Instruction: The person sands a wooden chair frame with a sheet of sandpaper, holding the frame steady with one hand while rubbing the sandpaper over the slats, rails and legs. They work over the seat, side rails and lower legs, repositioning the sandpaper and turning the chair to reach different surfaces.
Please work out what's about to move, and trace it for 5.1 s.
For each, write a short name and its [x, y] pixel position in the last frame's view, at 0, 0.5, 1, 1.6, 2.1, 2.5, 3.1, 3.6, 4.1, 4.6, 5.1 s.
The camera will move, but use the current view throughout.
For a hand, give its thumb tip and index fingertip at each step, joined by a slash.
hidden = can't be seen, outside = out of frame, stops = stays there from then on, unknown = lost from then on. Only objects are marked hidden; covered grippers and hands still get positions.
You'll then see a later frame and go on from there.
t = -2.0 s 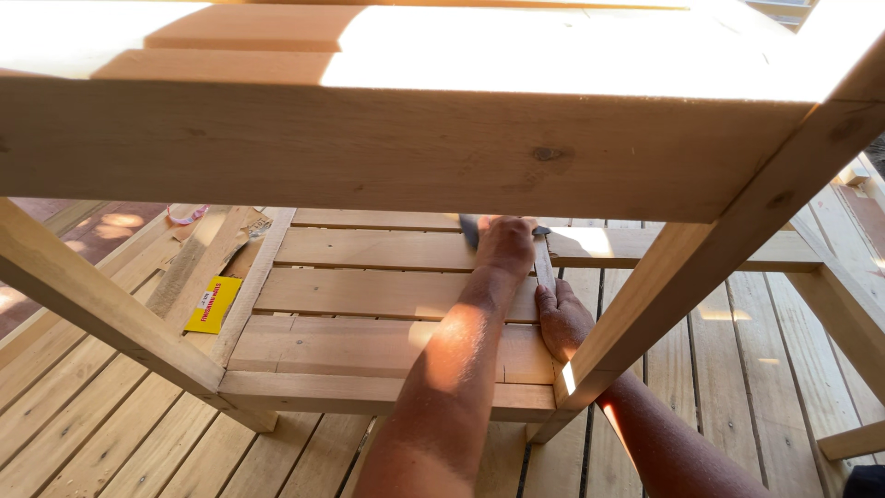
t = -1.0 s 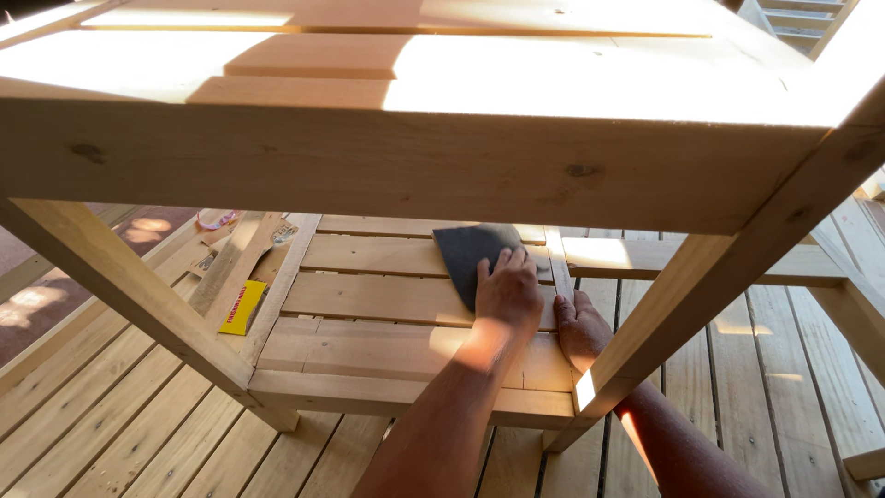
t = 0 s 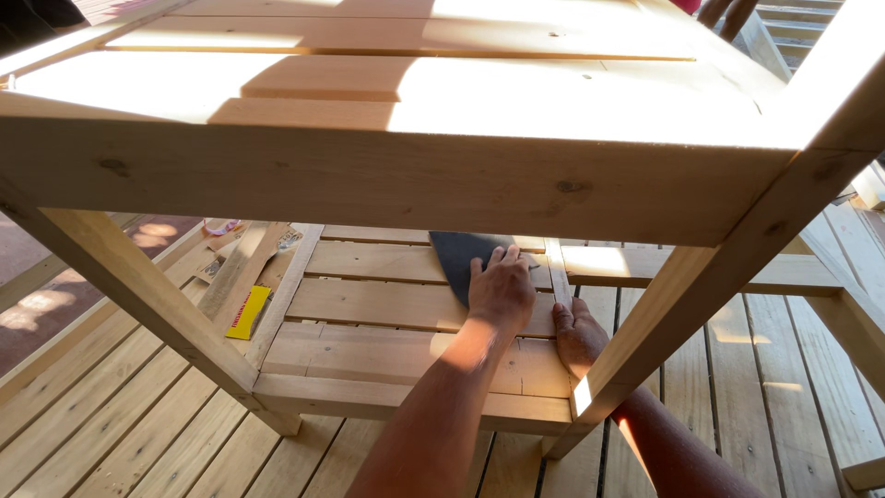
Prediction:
dark sandpaper sheet: [472, 259] [471, 260] [496, 262] [505, 260] [376, 254] [374, 263] [410, 269] [500, 299] [520, 312] [484, 300] [333, 292]
left hand: [518, 277]/[519, 260] [522, 271]/[521, 259] [550, 279]/[550, 264] [557, 266]/[556, 253] [434, 263]/[435, 248] [425, 276]/[422, 254] [453, 286]/[451, 260] [531, 332]/[534, 307] [552, 343]/[552, 316] [518, 337]/[514, 311] [386, 298]/[379, 271]
right hand: [559, 303]/[561, 304] [560, 302]/[562, 304] [573, 304]/[560, 304] [572, 303]/[565, 303] [570, 302]/[564, 301] [572, 300]/[561, 302] [591, 296]/[586, 290] [634, 219]/[571, 281] [625, 216]/[566, 270] [616, 223]/[561, 268] [614, 228]/[559, 273]

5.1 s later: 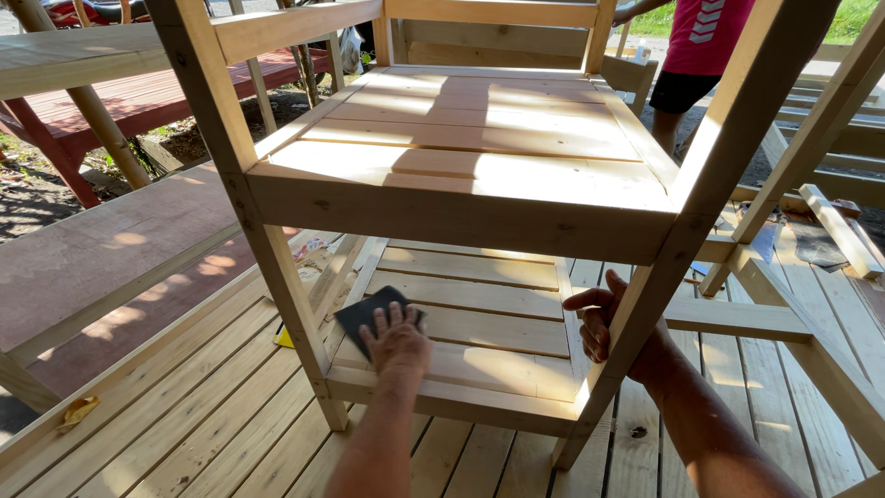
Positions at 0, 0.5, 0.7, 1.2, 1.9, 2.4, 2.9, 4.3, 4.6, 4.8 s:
dark sandpaper sheet: [378, 318] [423, 302] [388, 298] [425, 292] [583, 309] [572, 305] [648, 243] [495, 188] [523, 99] [508, 226]
left hand: [421, 327]/[416, 304] [455, 321]/[456, 296] [429, 302]/[424, 281] [458, 301]/[461, 283] [581, 304]/[584, 317] [574, 312]/[571, 323] [716, 336]/[707, 265] [511, 218]/[539, 165] [534, 138]/[532, 93] [520, 235]/[522, 196]
right hand: [612, 274]/[568, 308] [611, 278]/[568, 311] [609, 280]/[569, 313] [609, 282]/[569, 314] [693, 315]/[670, 310] [743, 271]/[706, 272] outside outside outside [883, 43]/outside

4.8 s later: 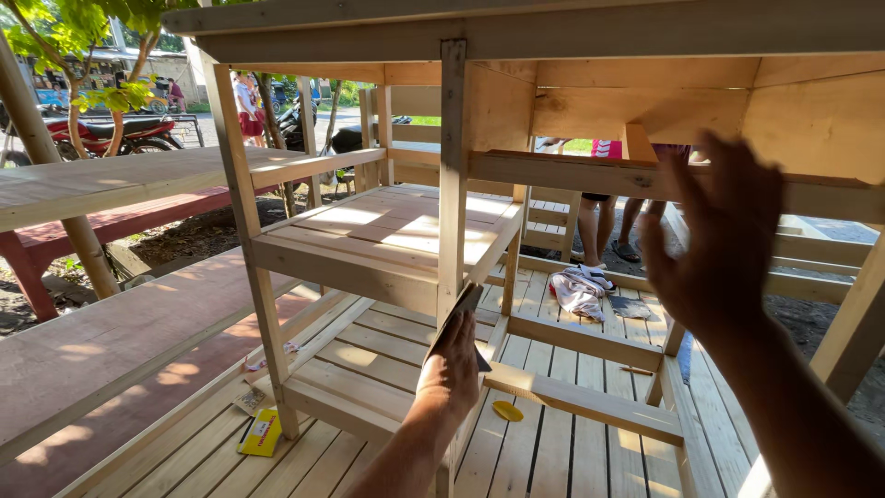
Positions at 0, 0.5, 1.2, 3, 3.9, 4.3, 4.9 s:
dark sandpaper sheet: [459, 326] [462, 364] [466, 349] [462, 295] [453, 373] [453, 355] [455, 408]
left hand: [470, 334]/[469, 301] [471, 345]/[482, 320] [474, 378]/[473, 342] [503, 351]/[487, 289] [458, 393]/[477, 362] [442, 375]/[451, 341] [455, 442]/[464, 406]
right hand: [651, 222]/[677, 162] [585, 195]/[584, 163] [593, 193]/[592, 165] [591, 182]/[584, 156] [589, 195]/[582, 163] [582, 194]/[577, 159] [606, 197]/[594, 169]

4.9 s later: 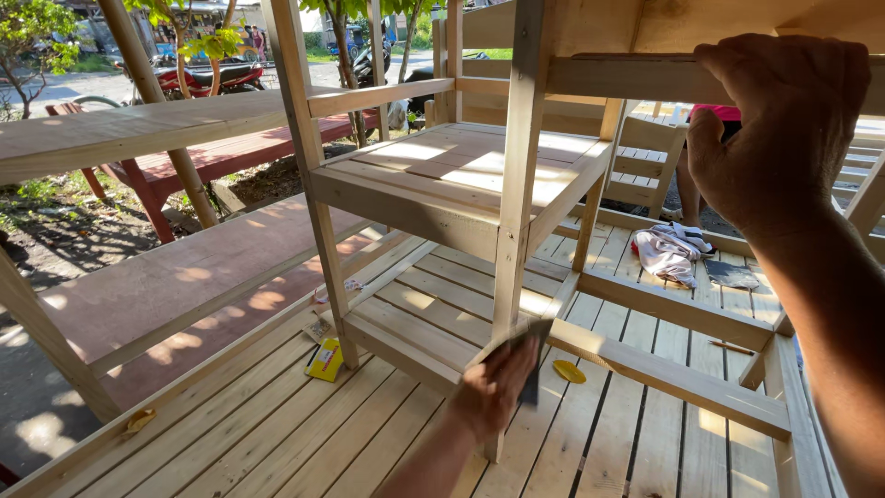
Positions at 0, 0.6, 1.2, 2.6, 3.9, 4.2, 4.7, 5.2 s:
dark sandpaper sheet: [520, 357] [522, 401] [547, 366] [539, 369] [534, 409] [536, 407] [529, 422] [527, 425]
left hand: [518, 389]/[530, 356] [515, 443]/[521, 410] [569, 393]/[570, 367] [502, 372]/[497, 349] [521, 358]/[515, 346] [521, 369]/[515, 346] [514, 364]/[511, 336] [516, 368]/[510, 341]
right hand: [731, 128]/[721, 92] [742, 122]/[726, 89] [718, 180]/[723, 128] [521, 374]/[533, 355] [527, 410]/[533, 390] [528, 416]/[532, 394] [523, 423]/[530, 399] [520, 433]/[527, 405]

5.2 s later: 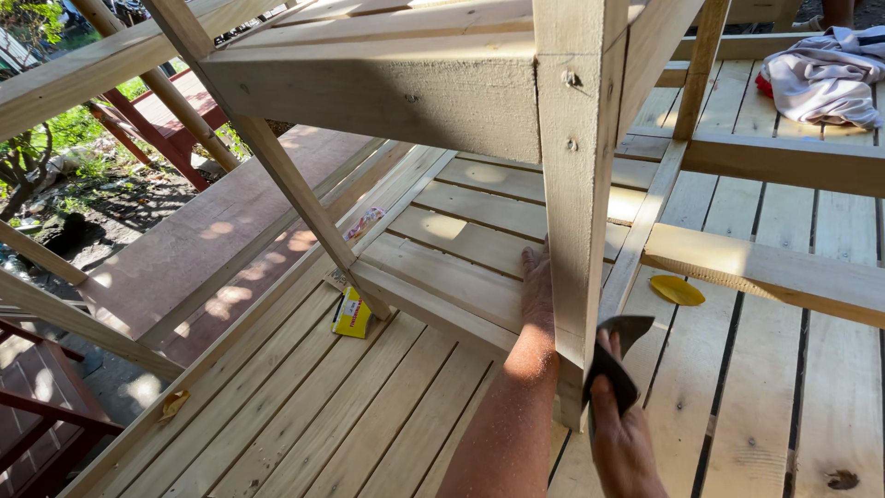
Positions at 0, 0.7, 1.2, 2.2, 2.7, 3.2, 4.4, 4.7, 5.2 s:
dark sandpaper sheet: [614, 360] [638, 314] [638, 320] [641, 284] [614, 355] [597, 415] [849, 278] [800, 272] outside
right hand: [605, 372]/[610, 332] [637, 302]/[610, 317] [635, 307]/[613, 325] [621, 304]/[626, 298] [606, 361]/[604, 335] [593, 420]/[596, 399] [804, 339]/[784, 281] [741, 331]/[733, 274] [838, 268]/[856, 277]

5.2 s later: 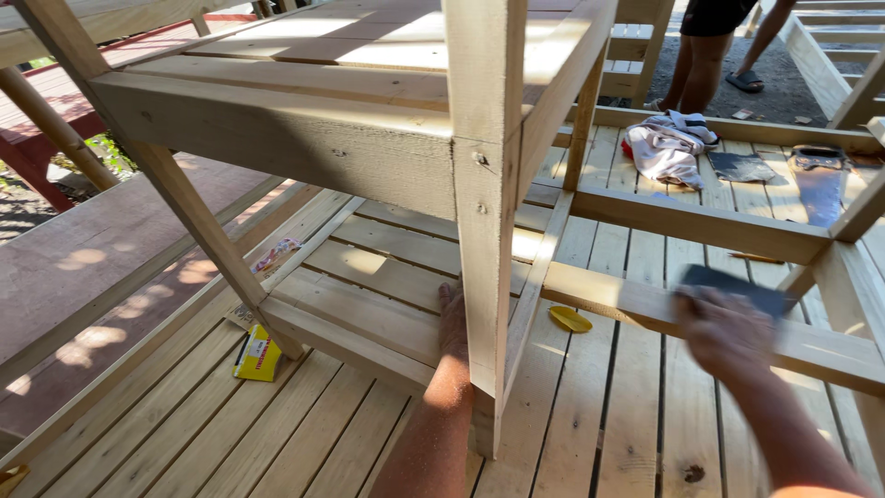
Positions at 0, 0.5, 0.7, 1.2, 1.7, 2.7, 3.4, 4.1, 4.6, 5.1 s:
dark sandpaper sheet: [733, 297] [733, 303] [589, 274] [583, 271] [634, 297] [617, 309] [601, 302] [761, 344] [720, 314] [686, 298]
left hand: [495, 304]/[491, 275] [509, 311]/[506, 286] [511, 311]/[509, 280] [508, 310]/[505, 278] [444, 273]/[492, 273] [515, 261]/[491, 270] [518, 260]/[491, 269] [585, 352]/[558, 318] [540, 338]/[503, 285] [531, 323]/[506, 279]
right hand: [682, 300]/[694, 307] [679, 301]/[694, 292] [559, 315]/[556, 290] [555, 307]/[549, 275] [606, 343]/[591, 298] [615, 346]/[580, 312] [604, 330]/[565, 302] [730, 389]/[722, 339] [670, 358]/[669, 315] [644, 340]/[644, 297]

